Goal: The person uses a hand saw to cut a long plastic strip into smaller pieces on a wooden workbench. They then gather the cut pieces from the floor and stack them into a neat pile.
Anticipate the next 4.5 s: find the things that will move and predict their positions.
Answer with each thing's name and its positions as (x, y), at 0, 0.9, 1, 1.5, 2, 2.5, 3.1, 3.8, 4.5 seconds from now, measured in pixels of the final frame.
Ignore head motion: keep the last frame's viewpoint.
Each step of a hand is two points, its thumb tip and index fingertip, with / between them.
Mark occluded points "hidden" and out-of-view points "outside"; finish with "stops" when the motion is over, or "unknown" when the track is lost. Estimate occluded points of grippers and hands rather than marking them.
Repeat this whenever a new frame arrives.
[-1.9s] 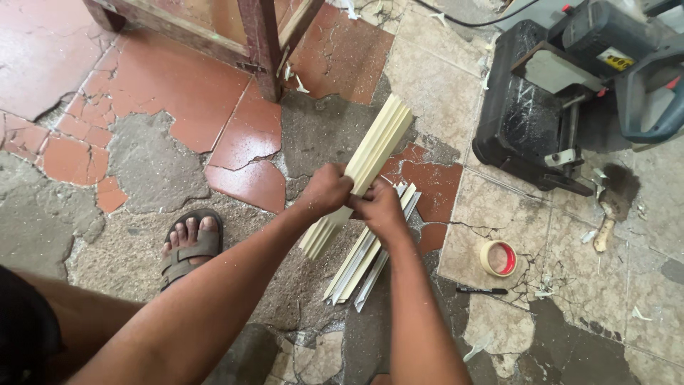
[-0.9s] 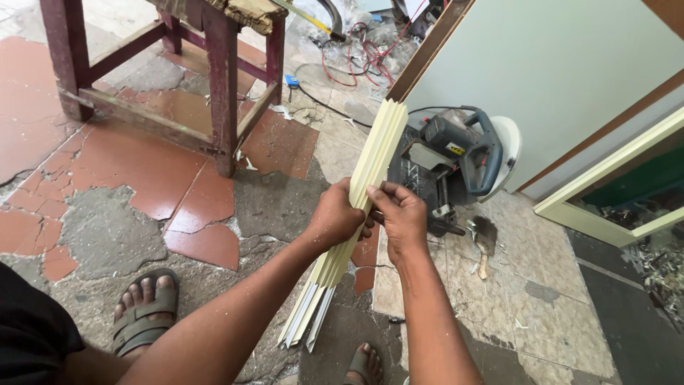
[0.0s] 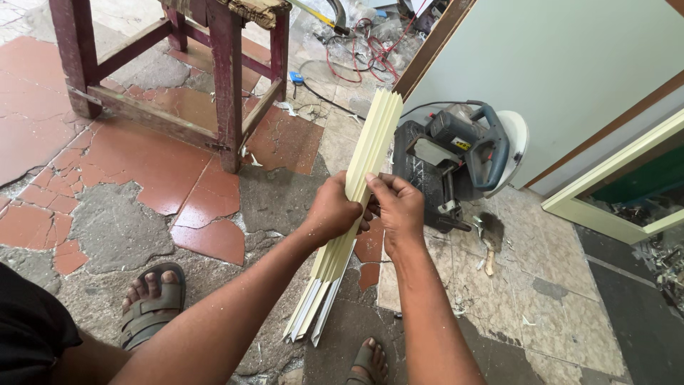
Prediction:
bundle of cream plastic strips: (358, 184) (345, 177) (333, 182) (312, 219) (305, 223) (301, 227) (299, 235) (294, 225) (294, 226)
cream plastic strip: hidden hidden hidden hidden (323, 283) (324, 289) (343, 273) (314, 220) (307, 224)
left hand: (361, 203)/(365, 185) (346, 200)/(344, 181) (334, 203)/(333, 184) (315, 231)/(315, 216) (309, 235)/(308, 225) (306, 238)/(306, 227) (302, 246)/(303, 237) (296, 238)/(295, 230) (294, 237)/(294, 231)
right hand: (371, 177)/(370, 180) (376, 186)/(373, 197) (365, 222)/(366, 229) (313, 297)/(322, 301) (305, 302)/(318, 304) (303, 307)/(328, 297) (339, 280)/(346, 284) (306, 249)/(307, 245) (303, 249)/(309, 237)

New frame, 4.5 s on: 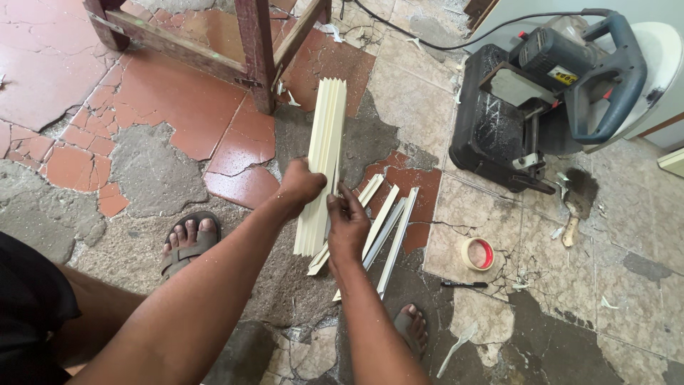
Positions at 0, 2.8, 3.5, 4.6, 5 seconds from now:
bundle of cream plastic strips: (321, 168) (370, 205) (319, 164) (319, 174) (320, 172)
cream plastic strip: (398, 242) hidden (395, 249) (376, 187) (340, 169)
left hand: (321, 180)/(322, 172) (309, 209)/(307, 203) (322, 169)/(324, 174) (319, 179)/(314, 183) (317, 179)/(312, 179)
right hand: (330, 198)/(337, 183) (336, 237)/(350, 225) (379, 215)/(380, 223) (373, 207)/(372, 204) (330, 192)/(336, 183)

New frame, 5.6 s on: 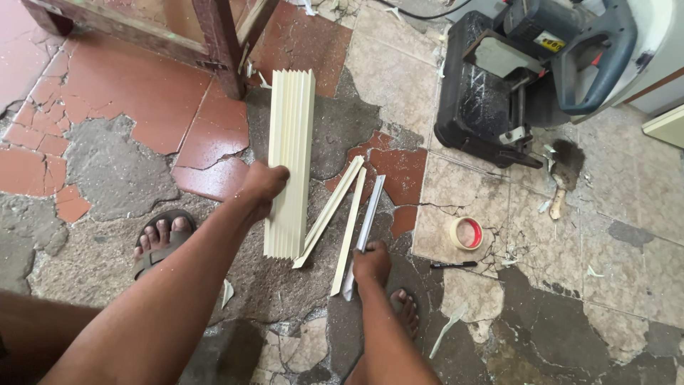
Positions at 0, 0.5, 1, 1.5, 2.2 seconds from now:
bundle of cream plastic strips: (290, 164) (296, 175) (298, 177) (297, 180) (302, 184)
cream and white plastic strip: (364, 233) (357, 157) (314, 172) hidden hidden
cream plastic strip: (348, 231) (348, 231) (348, 231) (348, 231) (335, 184)
left hand: (288, 175)/(285, 179) (294, 182)/(289, 187) (293, 184)/(291, 189) (294, 183)/(287, 191) (295, 190)/(290, 197)
right hand: (358, 249)/(369, 248) (354, 190)/(354, 184) (319, 194)/(318, 189) (327, 193)/(329, 198) (331, 212)/(335, 196)

